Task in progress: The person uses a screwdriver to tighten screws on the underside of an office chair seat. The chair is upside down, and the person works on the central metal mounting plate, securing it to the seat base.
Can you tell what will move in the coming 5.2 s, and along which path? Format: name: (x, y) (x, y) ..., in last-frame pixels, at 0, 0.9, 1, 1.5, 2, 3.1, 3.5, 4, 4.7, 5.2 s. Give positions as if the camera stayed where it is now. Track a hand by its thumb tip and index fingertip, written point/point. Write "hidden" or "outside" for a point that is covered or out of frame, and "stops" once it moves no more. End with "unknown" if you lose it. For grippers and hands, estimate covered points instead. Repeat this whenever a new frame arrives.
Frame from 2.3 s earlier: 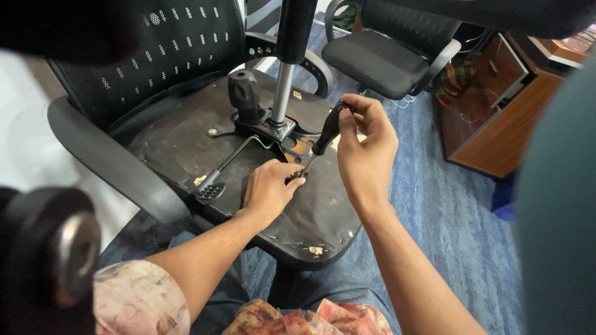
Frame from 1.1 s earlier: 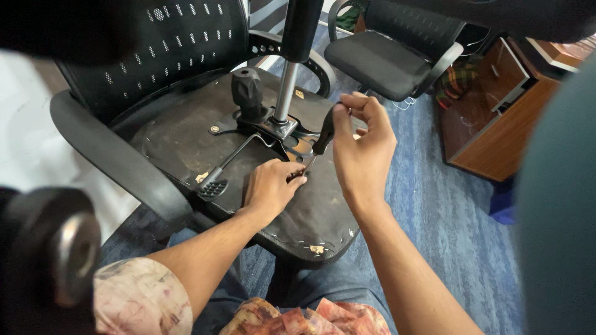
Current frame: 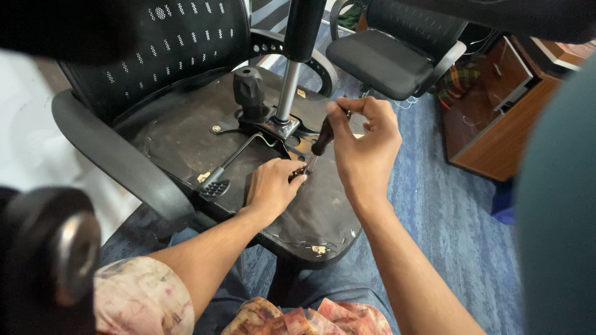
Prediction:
right hand: (336, 107)/(344, 105) (331, 118)/(339, 100) (328, 118)/(340, 103) (337, 106)/(340, 101) (339, 106)/(344, 98) (337, 114)/(349, 112) (328, 120)/(342, 114) (334, 115)/(347, 113) (328, 115)/(342, 114) (332, 113)/(347, 117)

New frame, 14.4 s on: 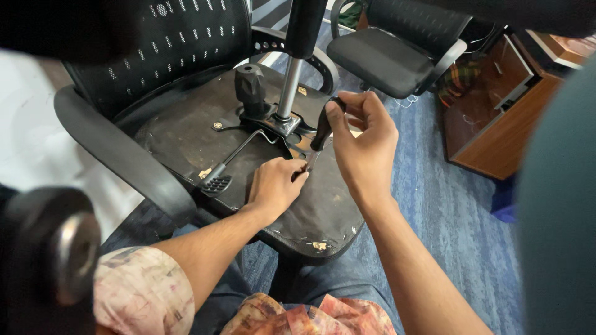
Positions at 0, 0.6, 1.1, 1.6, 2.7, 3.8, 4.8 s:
right hand: (331, 103)/(340, 98) (325, 97)/(332, 92) (329, 102)/(336, 96) (325, 102)/(336, 100) (320, 111)/(335, 98) (329, 112)/(350, 113) (320, 109)/(340, 102)

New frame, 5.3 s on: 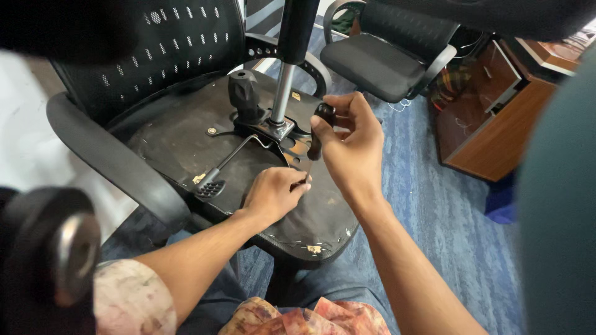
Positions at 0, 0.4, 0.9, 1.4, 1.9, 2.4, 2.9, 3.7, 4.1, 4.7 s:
black-handled screwdriver: (316, 146) (315, 158) (311, 165) (274, 171) (267, 171) (267, 174) (280, 171) (275, 170) (280, 170) (275, 173)
left hand: (308, 186)/(305, 180) (295, 207)/(294, 191) (269, 224)/(256, 178) (260, 216)/(258, 197) (261, 215)/(260, 201) (262, 215)/(261, 203) (272, 208)/(270, 199) (274, 206)/(270, 198) (276, 208)/(270, 200) (277, 209)/(268, 205)
right hand: (316, 120)/(326, 105) (317, 129)/(329, 115) (315, 133)/(325, 120) (277, 142)/(290, 125) (267, 144)/(277, 125) (258, 133)/(280, 130) (281, 132)/(296, 130) (282, 137)/(282, 124) (289, 136)/(286, 125) (281, 134)/(283, 126)

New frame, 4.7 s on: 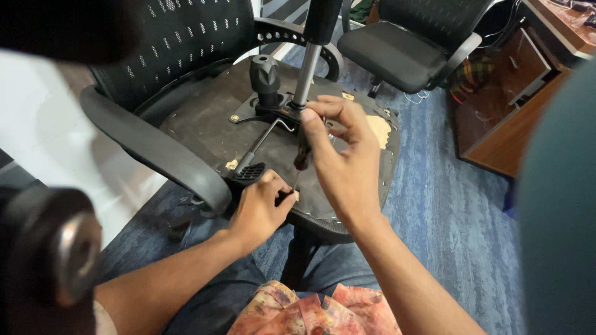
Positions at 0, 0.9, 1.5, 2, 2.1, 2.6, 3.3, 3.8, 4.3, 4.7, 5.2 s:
right hand: (309, 115)/(311, 108) (321, 118)/(320, 107) (307, 126)/(313, 116) (309, 124)/(328, 124) (310, 118)/(321, 109) (325, 118)/(336, 113) (317, 120)/(317, 116) (313, 119)/(322, 116) (319, 114)/(327, 113) (313, 111)/(326, 118) (310, 121)/(317, 113)

